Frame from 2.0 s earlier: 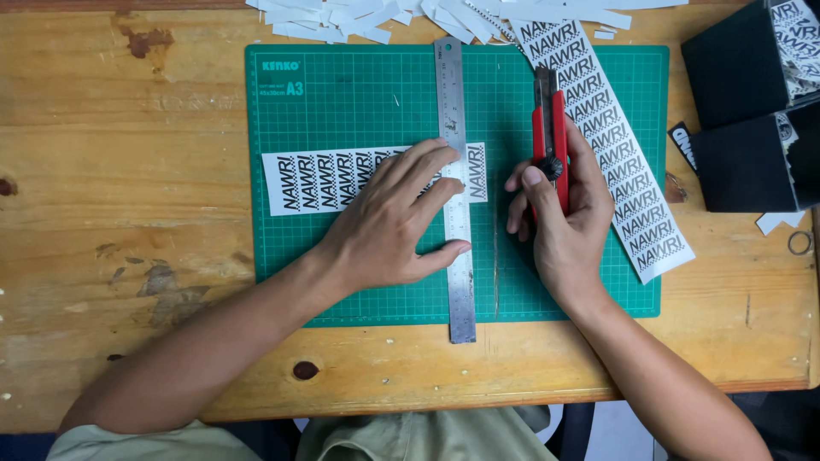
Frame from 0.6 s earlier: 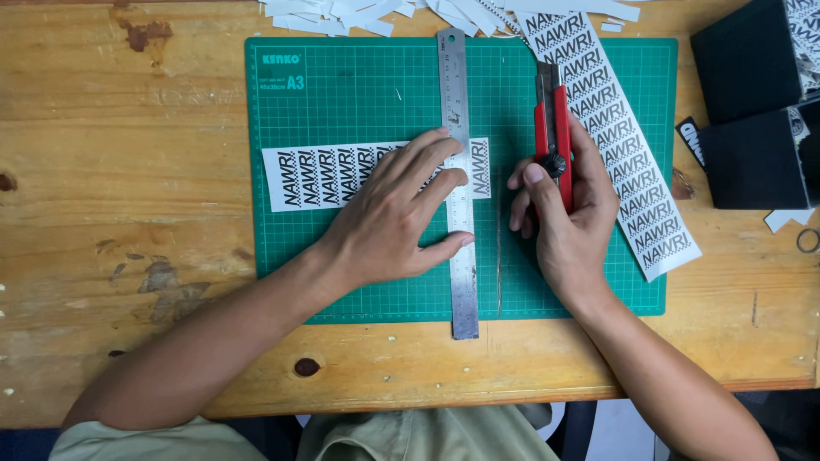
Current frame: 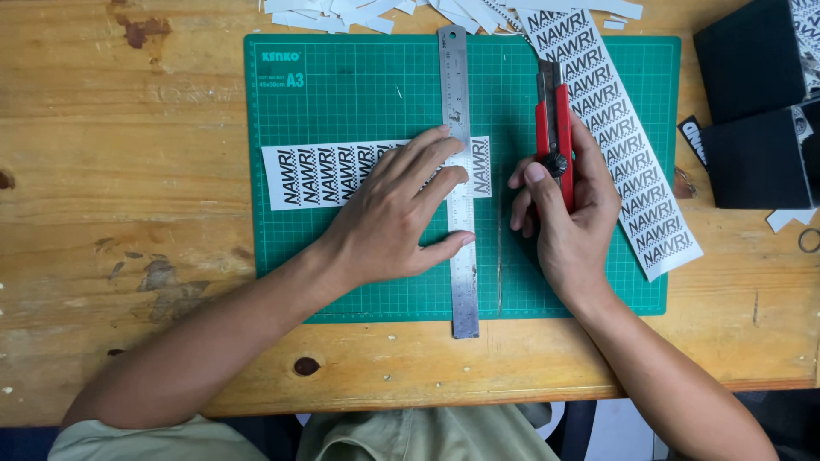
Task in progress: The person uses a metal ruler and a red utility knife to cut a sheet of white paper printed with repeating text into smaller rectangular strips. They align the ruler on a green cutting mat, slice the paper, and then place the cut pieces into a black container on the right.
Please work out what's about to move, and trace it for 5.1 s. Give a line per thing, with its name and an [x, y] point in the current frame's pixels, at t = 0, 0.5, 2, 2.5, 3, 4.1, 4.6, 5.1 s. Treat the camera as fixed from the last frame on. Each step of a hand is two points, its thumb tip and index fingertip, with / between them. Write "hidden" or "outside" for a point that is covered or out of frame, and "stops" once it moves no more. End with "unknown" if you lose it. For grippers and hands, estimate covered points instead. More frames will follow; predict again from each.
red utility knife: [553, 138] [554, 140] [495, 172] [483, 201] [505, 250] [575, 230] outside outside
short printed paper sheet: [377, 173] [376, 173] [370, 172] [367, 172] [355, 171] stops
small printed paper label: hidden hidden hidden hidden [495, 185] [544, 157] outside outside
left hand: [470, 232]/[464, 179] [470, 239]/[459, 186] [459, 231]/[453, 189] [458, 234]/[458, 188] [459, 237]/[455, 188] [463, 209]/[544, 168] [685, 118]/outside [717, 81]/outside
right hand: [532, 167]/[563, 107] [536, 162]/[561, 104] [494, 205]/[491, 139] [492, 235]/[475, 166] [504, 286]/[501, 216] [554, 247]/[582, 186] [805, 197]/outside outside

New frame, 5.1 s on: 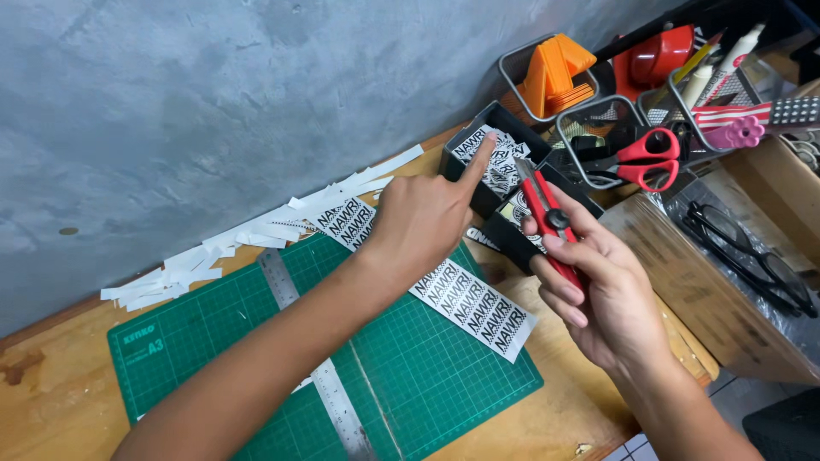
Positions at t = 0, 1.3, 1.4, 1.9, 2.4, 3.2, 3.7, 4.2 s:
red utility knife: [550, 218] [358, 308] [356, 312] [351, 323] stops
metal ruler: [318, 362] [314, 376] [310, 380] [303, 381] [311, 365] stops
left hand: [459, 206]/[493, 134] [329, 417]/[285, 341] [324, 419]/[280, 342] [318, 422]/[272, 337] [327, 404]/[283, 326] [327, 406]/[276, 330] stops
right hand: [549, 241]/[535, 186] [358, 340]/[352, 277] [356, 345]/[350, 281] [353, 354]/[343, 291] stops

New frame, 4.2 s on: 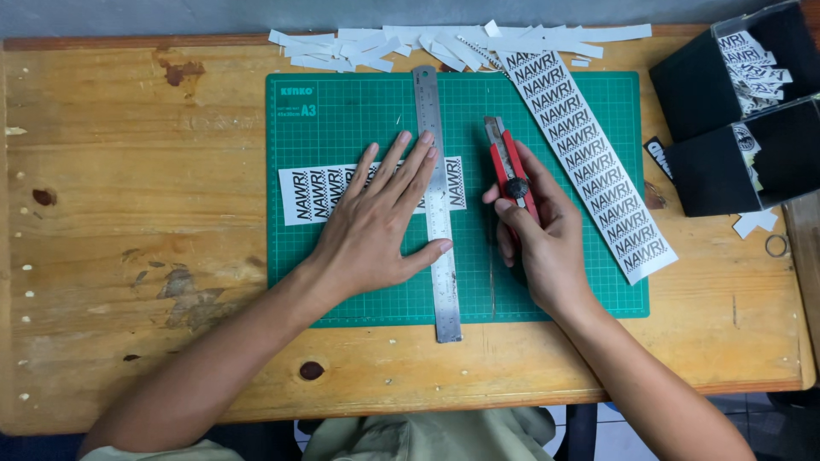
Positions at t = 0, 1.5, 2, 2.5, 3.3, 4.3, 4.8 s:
red utility knife: [511, 175] [510, 174] [510, 174] [510, 173] [509, 174] [467, 187] [462, 227]
left hand: [452, 245]/[438, 152] [451, 243]/[438, 161] [450, 245]/[435, 183] [444, 239]/[435, 194] [445, 240]/[436, 193] [440, 240]/[430, 197] [441, 237]/[431, 199]
right hand: [500, 205]/[515, 143] [497, 205]/[514, 143] [498, 205]/[512, 142] [497, 203]/[513, 143] [497, 203]/[512, 142] [467, 216]/[460, 157] [469, 263]/[455, 202]

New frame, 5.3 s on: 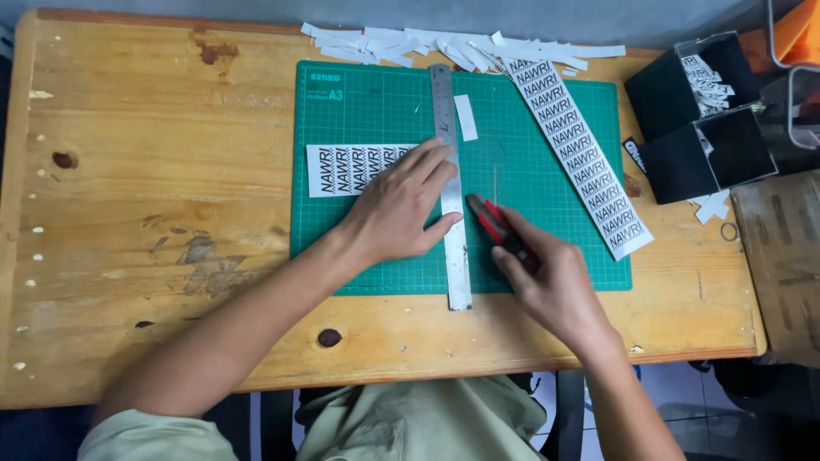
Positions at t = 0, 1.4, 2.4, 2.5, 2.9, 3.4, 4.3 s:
red utility knife: [502, 234] [516, 176] [514, 171] [516, 172] [617, 138] [708, 132] [572, 144]
small printed paper label: [466, 118] [471, 123] [481, 116] [486, 113] [633, 59] [753, 80] hidden
left hand: [456, 217]/[452, 176] [471, 213]/[474, 142] [482, 212]/[484, 159] [496, 206]/[477, 171] [589, 141]/[594, 132] [677, 111]/[691, 113] [440, 167]/[454, 119]
right hand: [496, 256]/[498, 206] [515, 192]/[510, 151] [505, 188]/[510, 149] [505, 186]/[511, 147] [600, 156]/[629, 115] [696, 133]/[723, 118] [559, 161]/[584, 116]

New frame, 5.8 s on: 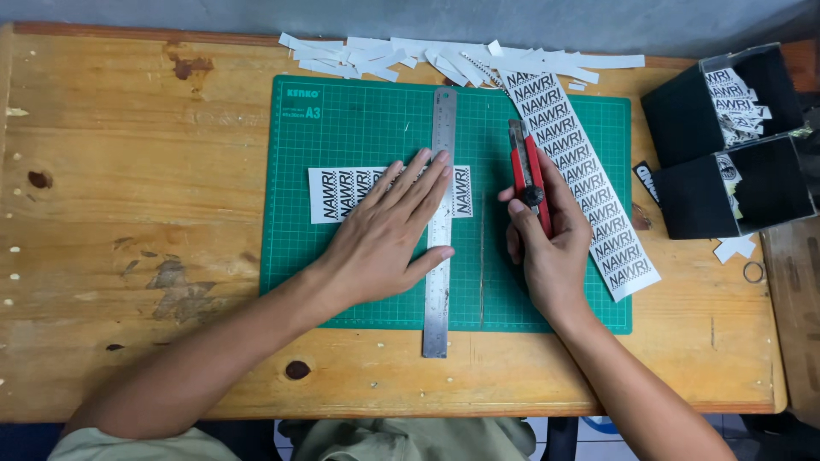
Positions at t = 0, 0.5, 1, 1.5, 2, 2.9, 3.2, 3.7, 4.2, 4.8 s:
red utility knife: [529, 182] [516, 186] [510, 214] [511, 214] [509, 211] [511, 199] [512, 199] [510, 195] [514, 194] [517, 194]
left hand: [456, 251]/[451, 170] [462, 241]/[449, 161] [459, 244]/[447, 164] [460, 244]/[447, 165] [461, 244]/[448, 165] [458, 241]/[466, 163] [458, 240]/[461, 159] [459, 240]/[459, 158] [459, 240]/[456, 152] [459, 241]/[450, 150]
right hand: [513, 205]/[537, 148] [508, 205]/[523, 155] [513, 237]/[503, 193] [514, 232]/[506, 205] [509, 227]/[502, 203] [503, 215]/[501, 174] [505, 215]/[505, 175] [502, 213]/[502, 170] [507, 212]/[509, 171] [514, 212]/[510, 172]

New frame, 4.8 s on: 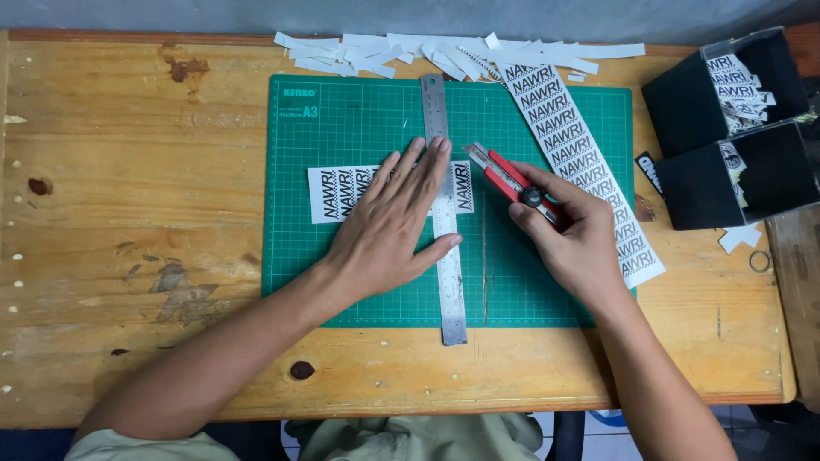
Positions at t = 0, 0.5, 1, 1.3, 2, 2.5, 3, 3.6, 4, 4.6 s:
red utility knife: [519, 188] [513, 189] [515, 191] [495, 211] [519, 188] [525, 171] [526, 170] [544, 164] stops
left hand: [462, 237]/[450, 146] [461, 238]/[455, 147] [455, 212]/[437, 137] [437, 189]/[439, 186] [432, 191]/[414, 195] [464, 236]/[452, 161] [469, 228]/[457, 154] [468, 243]/[457, 160] stops
right hand: [516, 207]/[512, 166] [506, 205]/[505, 162] [509, 209]/[506, 166] [493, 226]/[485, 185] [516, 206]/[514, 163] [519, 197]/[523, 156] [518, 191]/[526, 154] [554, 174]/[541, 152] stops

